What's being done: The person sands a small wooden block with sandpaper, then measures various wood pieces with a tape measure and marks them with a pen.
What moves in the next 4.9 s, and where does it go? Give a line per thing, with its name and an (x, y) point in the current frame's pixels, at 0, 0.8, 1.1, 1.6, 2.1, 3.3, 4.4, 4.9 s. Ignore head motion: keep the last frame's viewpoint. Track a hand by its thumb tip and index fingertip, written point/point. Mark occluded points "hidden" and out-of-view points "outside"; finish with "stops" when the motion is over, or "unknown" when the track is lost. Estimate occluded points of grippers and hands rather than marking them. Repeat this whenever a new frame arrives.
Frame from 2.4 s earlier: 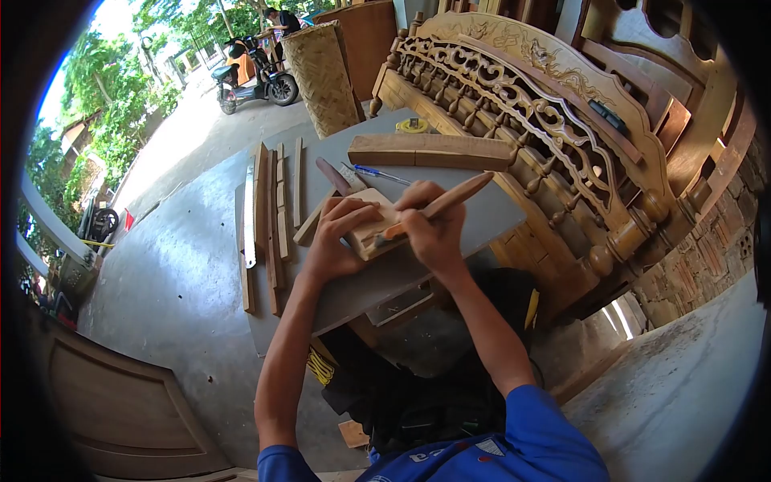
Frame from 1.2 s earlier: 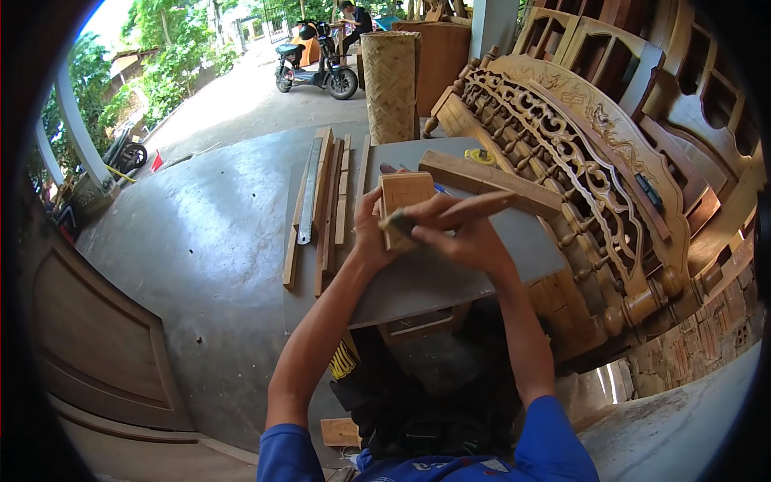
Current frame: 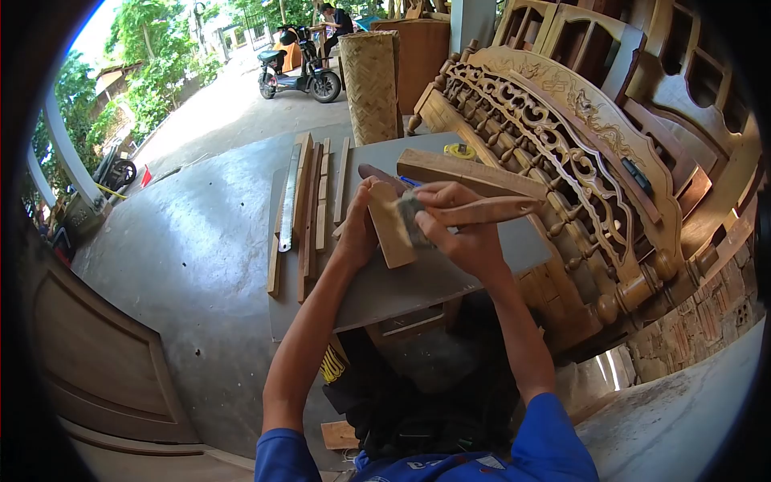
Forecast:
small wooden block with shaped end: (390, 225) (381, 223) (374, 223) (363, 231) (369, 237) (401, 218) (398, 217) (402, 204)
wooden-handled paintbrush: (461, 214) (423, 208) (409, 210) (351, 147) (353, 159) (436, 297) (463, 206) (433, 241)
left hand: (362, 184)/(386, 183) (351, 180)/(395, 185) (354, 178)/(392, 188) (376, 212)/(386, 202) (399, 214)/(399, 221) (379, 184)/(394, 190) (380, 186)/(392, 183) (410, 233)/(404, 183)
right hand: (422, 215)/(422, 198) (396, 213)/(397, 205) (388, 222)/(387, 217) (349, 170)/(363, 167) (352, 183)/(366, 184) (416, 294)/(397, 294) (435, 185)/(441, 183) (401, 218)/(407, 218)

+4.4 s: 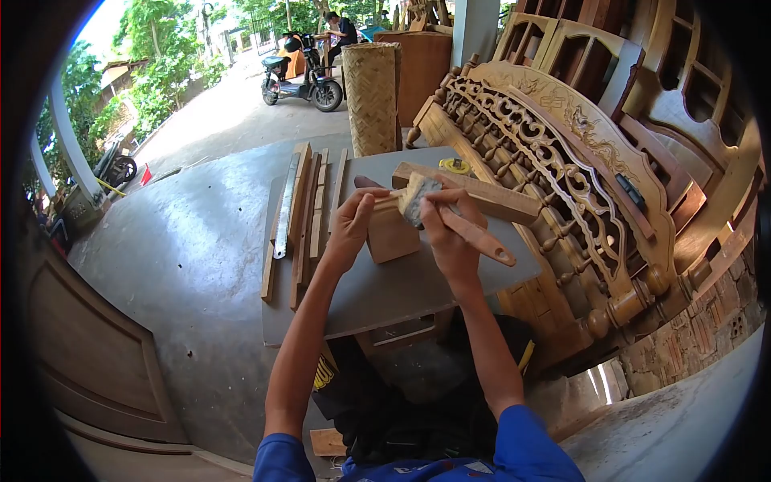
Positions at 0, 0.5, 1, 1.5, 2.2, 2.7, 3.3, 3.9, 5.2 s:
small wooden block with shaped end: (390, 229) (394, 217) (389, 213) (382, 212) (386, 209) (387, 202) (378, 199) (388, 199) (376, 279)
wooden-handled paintbrush: (453, 221) (421, 254) (413, 272) (398, 273) (448, 248) (445, 211) (431, 242) (462, 271) (496, 247)
left hand: (373, 199)/(386, 196) (401, 245)/(397, 196) (380, 208)/(372, 192) (376, 202)/(359, 181) (367, 195)/(367, 191) (361, 199)/(378, 194) (356, 191)/(373, 187) (360, 200)/(360, 188) (388, 245)/(402, 232)
right hand: (425, 200)/(432, 197) (392, 231)/(397, 231) (399, 256)/(394, 239) (366, 271)/(360, 250) (421, 242)/(420, 222) (415, 185)/(419, 165) (411, 222)/(401, 208) (440, 257)/(449, 240) (479, 252)/(491, 240)

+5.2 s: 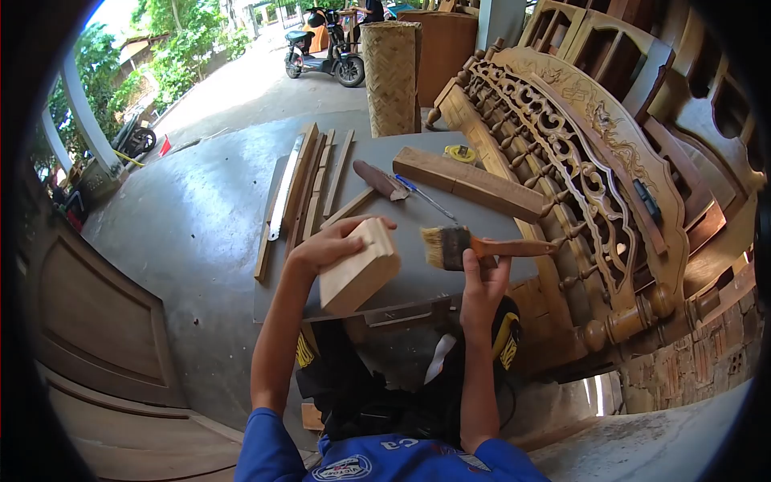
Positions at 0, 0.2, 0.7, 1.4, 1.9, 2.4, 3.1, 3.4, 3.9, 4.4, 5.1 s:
small wooden block with shaped end: (360, 268) (287, 343) (329, 327) (390, 268) (378, 278) stops
wooden-handled paintbrush: (484, 248) (447, 240) (564, 222) (472, 245) stops
yellow tape measure: (459, 153) (459, 153) (459, 153) (459, 153) (467, 148) (400, 259) (476, 331) (466, 263) (449, 261) (447, 266) (437, 289)
left hand: (366, 238)/(388, 224) (252, 345)/(300, 294) (340, 314)/(341, 264) (393, 301)/(402, 244) (367, 302)/(354, 260) (331, 309)/(330, 285) (439, 340)/(448, 320) (334, 288)/(333, 284) (344, 280)/(343, 280) (344, 286)/(340, 282) (353, 307)/(345, 299)
right hand: (467, 251)/(482, 238) (423, 246)/(434, 232) (555, 220)/(572, 209) (472, 177)/(480, 176) (460, 157)/(466, 146) (397, 297)/(420, 229) (466, 336)/(488, 314) (455, 294)/(476, 255) (437, 290)/(454, 250) (435, 294)/(451, 259) (419, 316)/(444, 276)

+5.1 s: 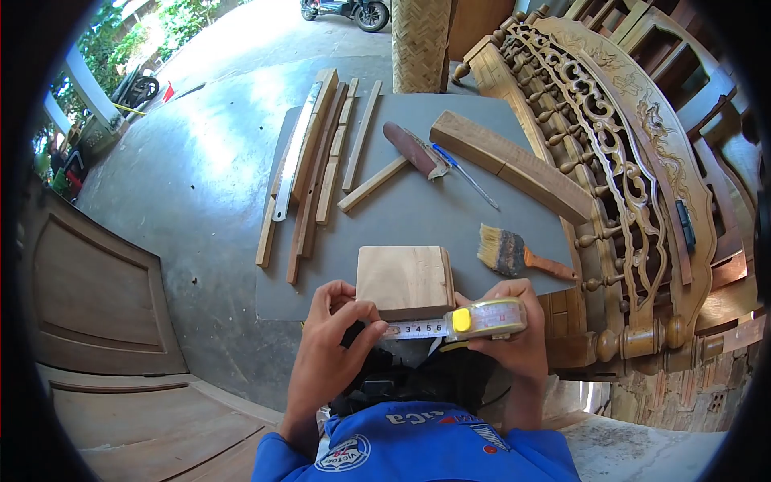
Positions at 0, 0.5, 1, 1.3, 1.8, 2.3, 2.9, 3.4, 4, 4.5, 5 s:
small wooden block with shaped end: (405, 282) (403, 249) stops
yellow tape measure: (488, 319) (487, 212) (504, 224) (501, 227) (497, 224) (488, 221) (483, 221) (495, 230) (492, 284) stops
left hand: (382, 326)/(373, 316) (360, 219)/(351, 233) (353, 232)/(348, 242) (362, 231)/(351, 232) (362, 233)/(351, 234) (362, 235)/(350, 236) (362, 240)/(354, 239) (360, 241)/(352, 241) (360, 279)/(350, 271) (363, 275)/(354, 270) (362, 275)/(350, 262)
right hand: (461, 345)/(494, 299) (473, 230)/(484, 198) (487, 247)/(507, 205) (480, 249)/(501, 209) (475, 251)/(498, 207) (473, 250)/(493, 199) (470, 252)/(489, 198) (476, 255)/(502, 212) (467, 296)/(500, 269) (465, 292)/(500, 271) (464, 288)/(499, 269)

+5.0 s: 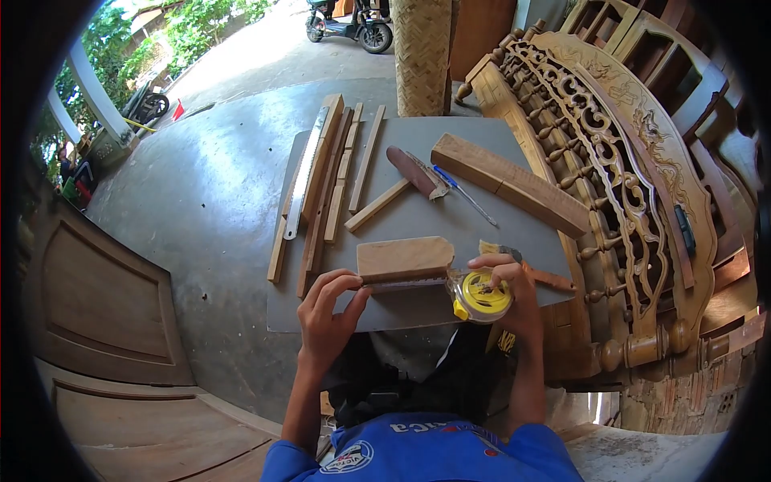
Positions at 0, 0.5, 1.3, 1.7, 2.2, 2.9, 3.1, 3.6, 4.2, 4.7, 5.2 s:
small wooden block with shaped end: (405, 260) (405, 260) (375, 270) (377, 270) (381, 264) (383, 254) (392, 254) stops
yellow tape measure: (482, 295) (487, 275) (494, 240) (485, 250) (459, 262) (461, 256) (443, 251) (426, 266) (457, 267) (455, 261) (453, 256)
left hand: (367, 289)/(356, 277) (371, 286)/(368, 234) (349, 259)/(345, 241) (353, 257)/(351, 241) (373, 275)/(356, 234) (414, 294)/(363, 242) (397, 295)/(357, 245) (373, 273)/(380, 250) (380, 279)/(373, 285) (386, 276)/(385, 277) (385, 276)/(384, 278)

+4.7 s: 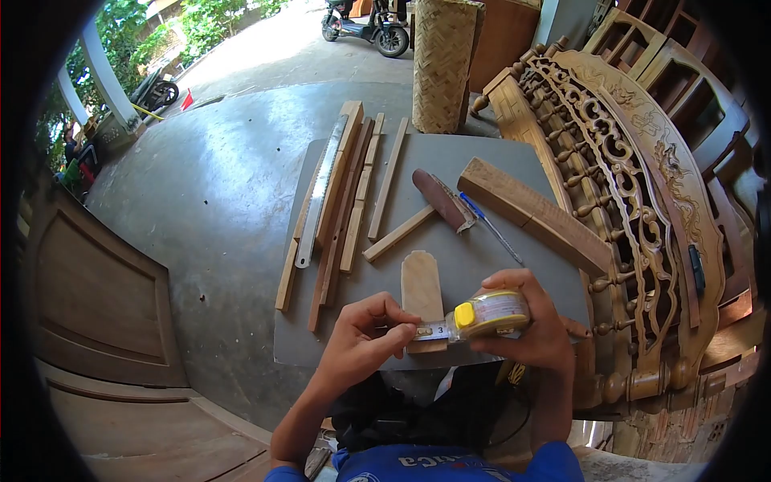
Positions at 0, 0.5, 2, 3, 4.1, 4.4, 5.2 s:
yellow tape measure: (489, 315) (489, 309) (493, 324) (482, 293) (479, 311) (481, 292) (471, 299)
blue and clear ballpoint pen: (492, 229) (492, 229) (492, 229) (516, 192) (516, 267) (516, 295) (496, 291)
left hand: (414, 326)/(411, 325) (413, 325)/(411, 326) (415, 327)/(432, 296) (414, 325)/(407, 327) (415, 325)/(408, 311) (411, 325)/(404, 308) (407, 325)/(409, 329)
right hand: (471, 350)/(487, 285) (474, 357)/(489, 272) (523, 343)/(517, 274) (498, 162)/(490, 146) (452, 255)/(445, 280) (444, 300)/(452, 297) (425, 319)/(447, 311)

